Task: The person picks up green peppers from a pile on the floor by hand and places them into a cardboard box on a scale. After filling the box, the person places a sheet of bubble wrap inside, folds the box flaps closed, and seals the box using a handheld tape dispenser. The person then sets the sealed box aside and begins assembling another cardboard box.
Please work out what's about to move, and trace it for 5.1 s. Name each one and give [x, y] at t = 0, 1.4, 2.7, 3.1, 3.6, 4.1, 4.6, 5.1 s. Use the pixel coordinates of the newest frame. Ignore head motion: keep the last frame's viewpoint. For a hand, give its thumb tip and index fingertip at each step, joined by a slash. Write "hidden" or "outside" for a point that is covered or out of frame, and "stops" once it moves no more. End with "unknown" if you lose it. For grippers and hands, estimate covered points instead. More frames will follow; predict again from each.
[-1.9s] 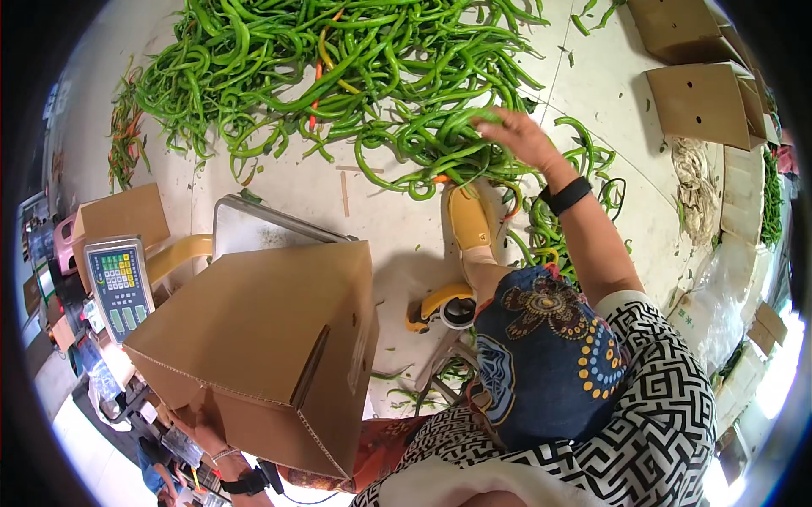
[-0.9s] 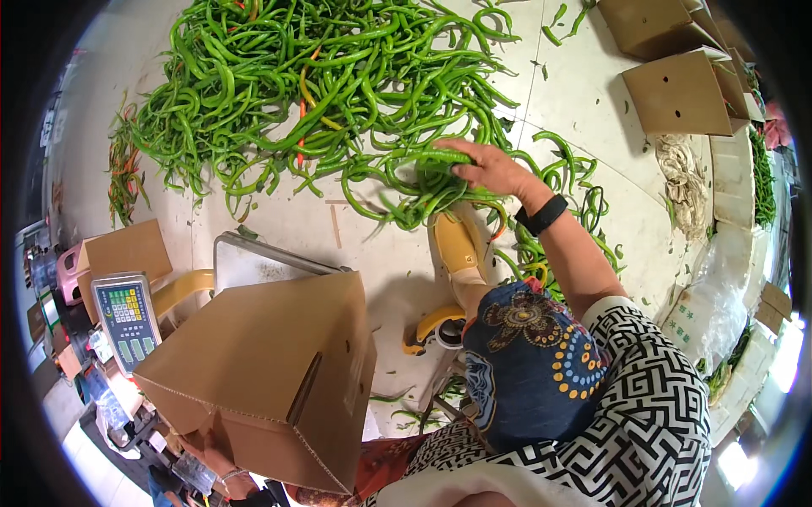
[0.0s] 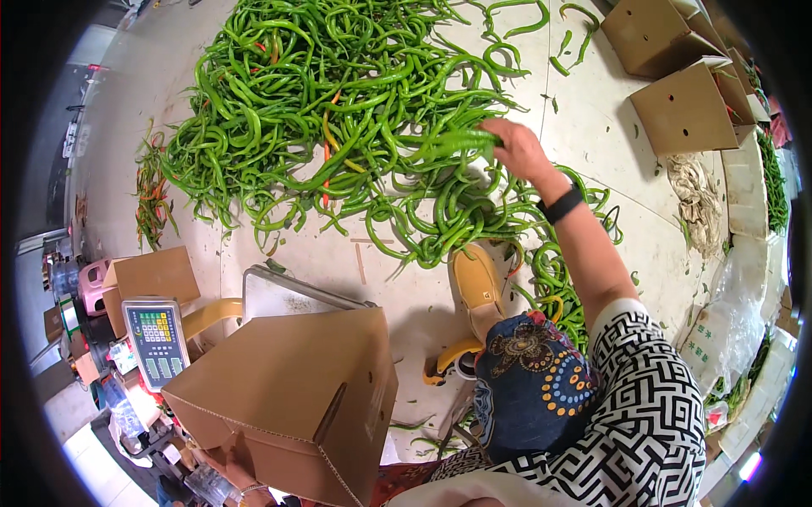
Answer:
open brown cardboard box: hidden [292, 401] [295, 400] [292, 403] [292, 405] [293, 403] [286, 370] [286, 456]
bunch of long green peppers: [459, 142] [443, 139] [411, 238] [394, 152] [402, 171] [409, 234] [480, 79] [181, 200]
right hand: [490, 149]/[477, 129] [483, 144]/[480, 129] [434, 215]/[420, 205] [441, 177]/[420, 145] [440, 208]/[432, 181] [443, 224]/[422, 209] [513, 186]/[472, 156] outside

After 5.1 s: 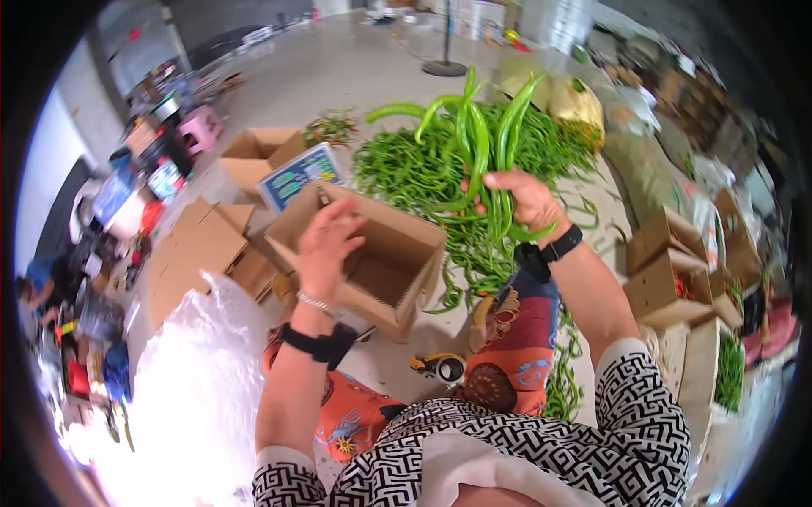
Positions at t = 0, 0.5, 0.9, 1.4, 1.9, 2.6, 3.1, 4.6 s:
open brown cardboard box: [362, 257] [362, 257] [362, 257] [362, 257] [362, 257] [374, 248] [338, 280] [332, 288]
bunch of long green peppers: [485, 150] [398, 194] [391, 194] [376, 208] [364, 250] [366, 277] [366, 277] hidden
small bunch of green peppers: hidden hidden hidden hidden hidden [565, 281] [502, 287] [499, 278]
left hand: [346, 218]/[343, 197] [295, 205]/[315, 193] [311, 220]/[321, 201] [335, 232]/[326, 219] [322, 229]/[320, 228] [336, 249]/[335, 239] [288, 249]/[258, 228] [283, 264]/[279, 255]
right hand: [490, 176]/[469, 168] [374, 214]/[368, 222] [371, 213]/[365, 217] [363, 225]/[363, 220] [374, 280]/[366, 258] [578, 292]/[573, 287] [512, 296]/[515, 290] [508, 287]/[511, 282]

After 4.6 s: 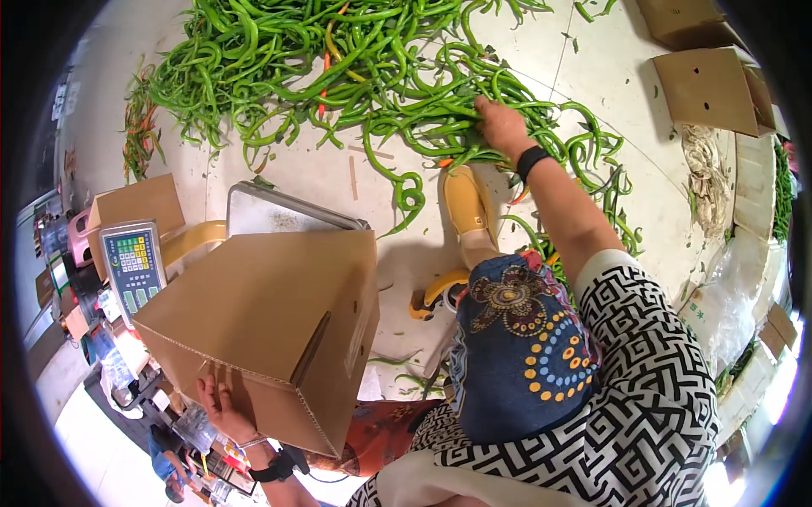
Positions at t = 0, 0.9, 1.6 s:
small bunch of green peppers: [457, 114] [500, 107] [384, 193]
right hand: [479, 123]/[481, 111] [496, 128]/[497, 116] [414, 180]/[399, 163]

